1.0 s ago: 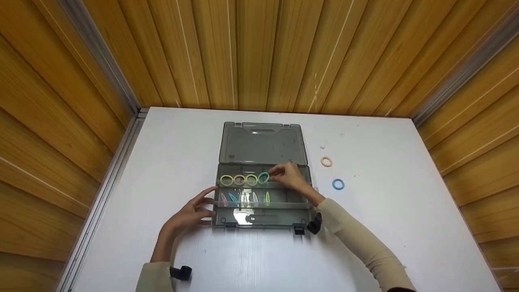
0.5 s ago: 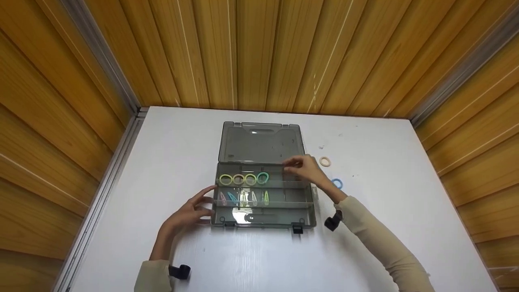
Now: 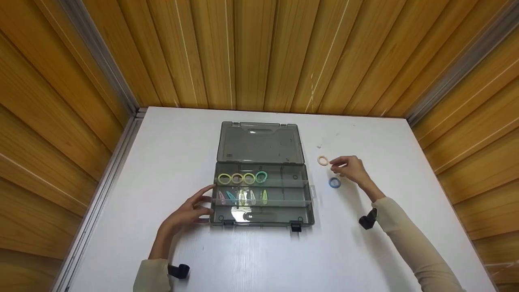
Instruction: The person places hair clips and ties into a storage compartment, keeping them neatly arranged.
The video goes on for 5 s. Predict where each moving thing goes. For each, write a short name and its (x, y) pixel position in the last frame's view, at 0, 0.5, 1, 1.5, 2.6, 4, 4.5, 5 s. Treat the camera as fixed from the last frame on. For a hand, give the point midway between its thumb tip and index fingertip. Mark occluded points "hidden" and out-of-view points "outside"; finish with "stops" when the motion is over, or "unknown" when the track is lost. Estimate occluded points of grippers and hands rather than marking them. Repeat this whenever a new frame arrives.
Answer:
blue hair tie: (334, 182) (334, 186) (328, 172) (300, 167) (275, 178) stops
right hand: (335, 169) (337, 183) (333, 171) (308, 166) (283, 176) (327, 159) (331, 160) (327, 166)

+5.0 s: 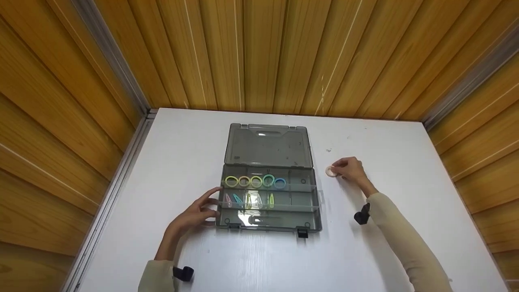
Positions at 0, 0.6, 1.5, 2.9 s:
peach hair tie: (331, 171) (324, 170) (296, 183) (292, 183)
right hand: (336, 170) (329, 170) (303, 184) (299, 182)

